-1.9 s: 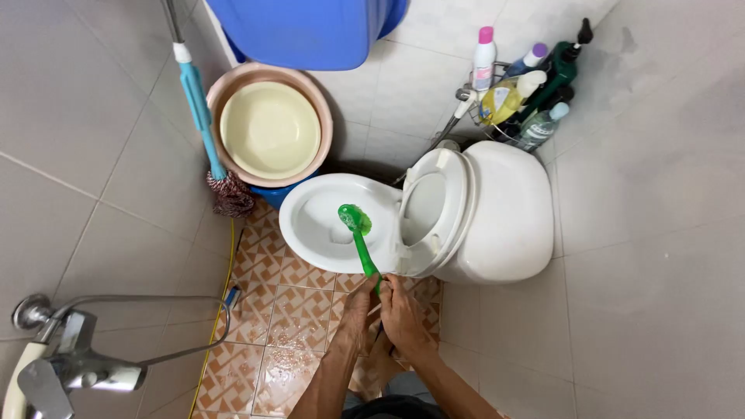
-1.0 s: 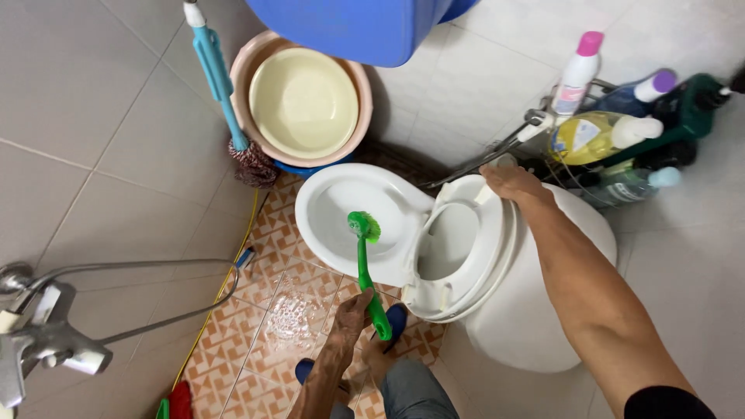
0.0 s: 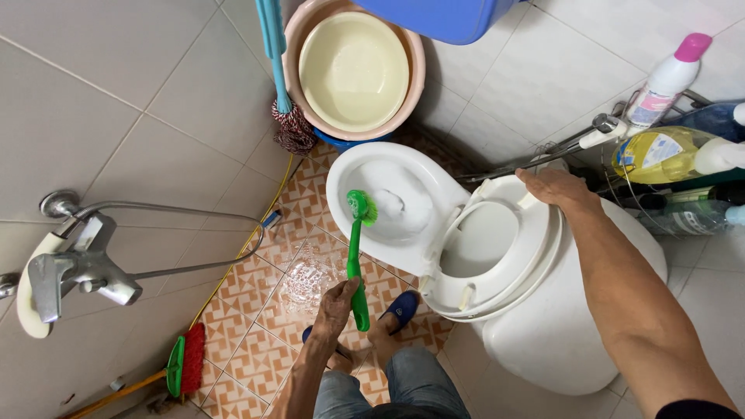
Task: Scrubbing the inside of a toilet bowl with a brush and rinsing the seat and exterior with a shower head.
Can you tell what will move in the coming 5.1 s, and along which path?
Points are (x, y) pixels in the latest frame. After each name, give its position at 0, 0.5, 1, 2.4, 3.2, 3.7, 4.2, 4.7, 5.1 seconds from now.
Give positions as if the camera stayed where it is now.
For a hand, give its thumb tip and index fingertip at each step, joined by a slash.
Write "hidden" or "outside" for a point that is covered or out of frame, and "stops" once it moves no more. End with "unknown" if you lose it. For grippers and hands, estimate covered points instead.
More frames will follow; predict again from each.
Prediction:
green toilet brush: (354, 251) (346, 256) (349, 256) (340, 279) (389, 242) (376, 227) (371, 207) (354, 218) (364, 223)
left hand: (355, 279)/(362, 287) (347, 283)/(355, 290) (349, 281)/(356, 288) (329, 319)/(331, 311) (279, 351)/(263, 334) (286, 338)/(272, 329) (296, 328)/(284, 322) (330, 255)/(334, 253) (351, 242)/(351, 253)
right hand: (518, 174)/(538, 181) (520, 174)/(541, 176) (522, 176)/(545, 171) (340, 314)/(333, 315) (385, 256)/(396, 256) (381, 241)/(388, 245) (384, 213)/(379, 206) (354, 239)/(360, 237) (339, 259)/(344, 253)

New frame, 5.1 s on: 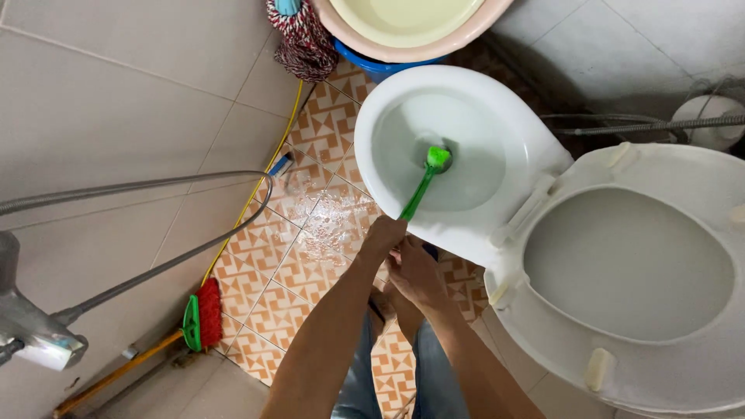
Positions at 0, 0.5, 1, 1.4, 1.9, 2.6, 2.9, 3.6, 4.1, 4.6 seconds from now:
green toilet brush: (418, 194) (419, 183) (425, 168) (432, 158) (414, 159) (418, 174) (428, 168) (431, 179) (420, 154) (414, 159)
left hand: (402, 224)/(401, 237) (397, 208)/(388, 197) (409, 178)/(400, 176) (421, 157)/(418, 158) (398, 156)/(392, 149) (408, 180)/(389, 186) (416, 176)/(401, 176) (425, 180)/(406, 190) (385, 148)/(392, 140) (398, 159)/(383, 147)
right hand: (391, 258)/(397, 248) (387, 239)/(398, 216) (397, 254)/(401, 248) (411, 272)/(415, 262) (408, 281)/(417, 273) (422, 273)/(432, 265) (426, 269)/(436, 264) (435, 284)/(444, 277) (437, 280)/(446, 273) (438, 274)/(446, 268)

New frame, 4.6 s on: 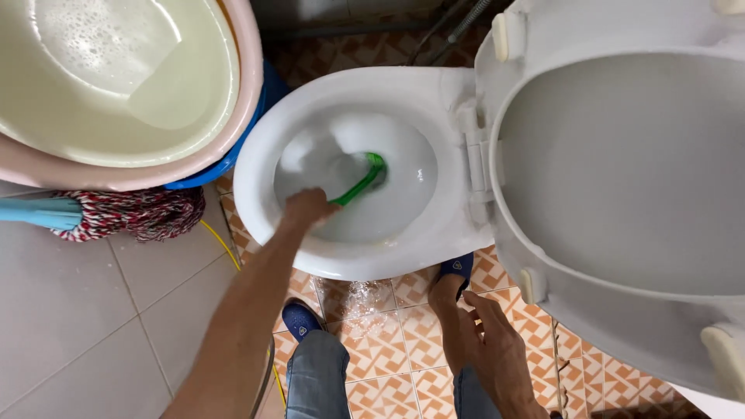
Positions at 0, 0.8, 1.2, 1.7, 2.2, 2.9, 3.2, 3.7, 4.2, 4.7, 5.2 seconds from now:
green toilet brush: (354, 191) (383, 183) (383, 183) (350, 180) (375, 197) (355, 174) (356, 176) (350, 182) (355, 164) (359, 180) (346, 189)
left hand: (339, 207)/(318, 209) (381, 193)/(376, 215) (386, 196)/(378, 214) (317, 203)/(310, 198) (369, 196)/(362, 219) (330, 199)/(331, 177) (354, 189)/(336, 194) (337, 194)/(329, 218) (351, 178)/(329, 179) (357, 194)/(337, 196) (329, 213)/(326, 210)
right hand: (464, 320)/(468, 299) (483, 326)/(486, 303) (486, 330)/(490, 305) (473, 326)/(473, 304) (467, 334)/(470, 309) (460, 335)/(463, 314) (472, 335)/(475, 310) (470, 329)/(471, 304) (460, 316)/(464, 285) (431, 331)/(432, 311) (463, 326)/(466, 302)

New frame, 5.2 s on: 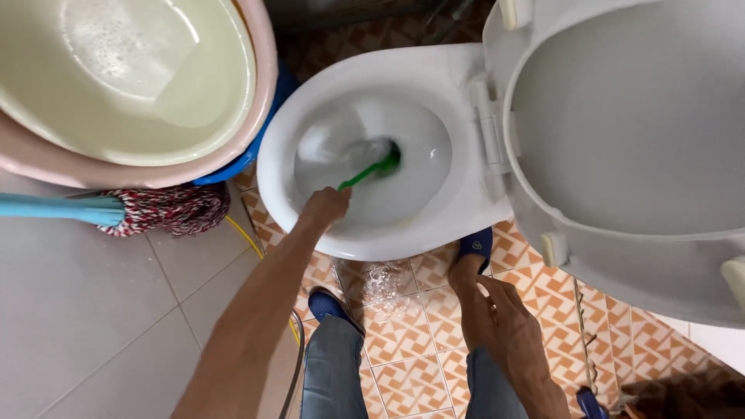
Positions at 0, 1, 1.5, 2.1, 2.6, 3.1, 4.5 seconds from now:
green toilet brush: (360, 176) (370, 171) (378, 179) (370, 177) (371, 172) (367, 176) (374, 165)
left hand: (344, 201)/(341, 198) (358, 180)/(346, 178) (379, 190)/(364, 209) (370, 185)/(359, 205) (366, 192)/(347, 196) (364, 186)/(353, 207) (365, 181)/(340, 185)
right hand: (481, 305)/(483, 282) (455, 299)/(455, 274) (494, 284)/(497, 262) (490, 290)/(496, 265) (485, 292)/(491, 263) (498, 298)/(503, 270) (506, 279)/(512, 251)

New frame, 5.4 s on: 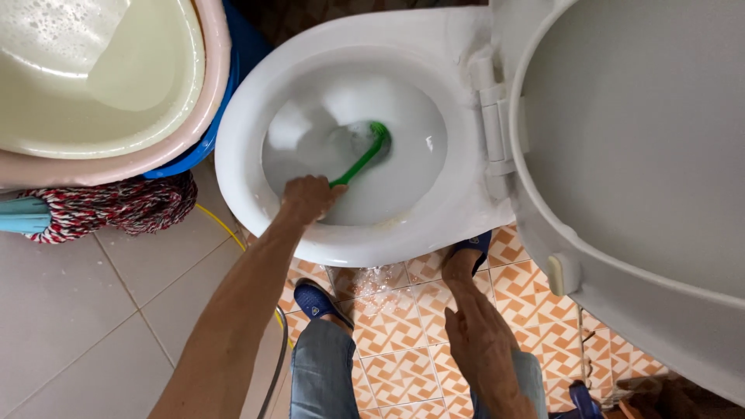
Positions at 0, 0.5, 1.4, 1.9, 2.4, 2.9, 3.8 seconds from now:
green toilet brush: (356, 168) (366, 171) (355, 156) (334, 159) (338, 161) (331, 178) (329, 237)
left hand: (344, 185)/(317, 199) (366, 167)/(359, 199) (337, 174)/(331, 174) (327, 185)/(315, 183) (335, 178)/(316, 173) (335, 193)/(327, 217) (351, 262)/(361, 272)
right hand: (449, 307)/(458, 275) (457, 310)/(463, 278) (477, 302)/(488, 273) (477, 303)/(484, 275) (473, 303)/(481, 271) (473, 334)/(481, 294) outside

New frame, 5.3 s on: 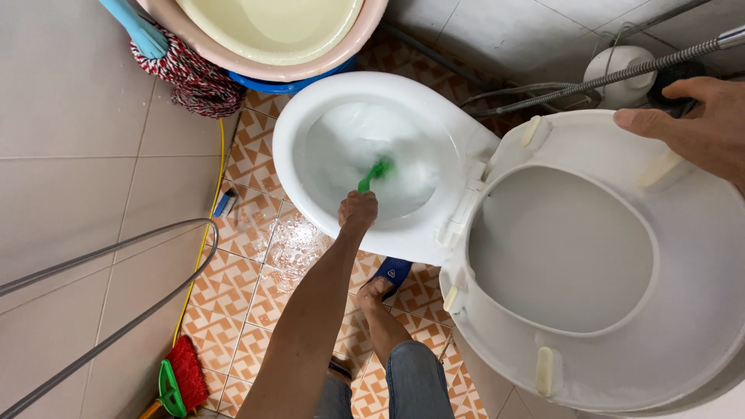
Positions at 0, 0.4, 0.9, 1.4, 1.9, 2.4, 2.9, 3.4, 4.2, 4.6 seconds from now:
green toilet brush: (367, 183) (360, 185) (365, 194) (351, 211) (315, 232) (320, 263) (312, 279) (310, 278) (337, 253) (330, 257)
left hand: (368, 191)/(368, 208) (362, 194)/(367, 214) (360, 220)/(349, 201) (345, 231)/(339, 231) (316, 264)/(295, 240) (318, 300)/(289, 262) (312, 320)/(279, 279) (308, 322)/(278, 283) (333, 309)/(317, 287) (327, 316)/(313, 294)
right hand: (620, 120)/(673, 96) (620, 118)/(671, 97) (621, 121)/(676, 96) (620, 148)/(681, 108) outside/(710, 368) outside outside outside outside outside/(454, 417)

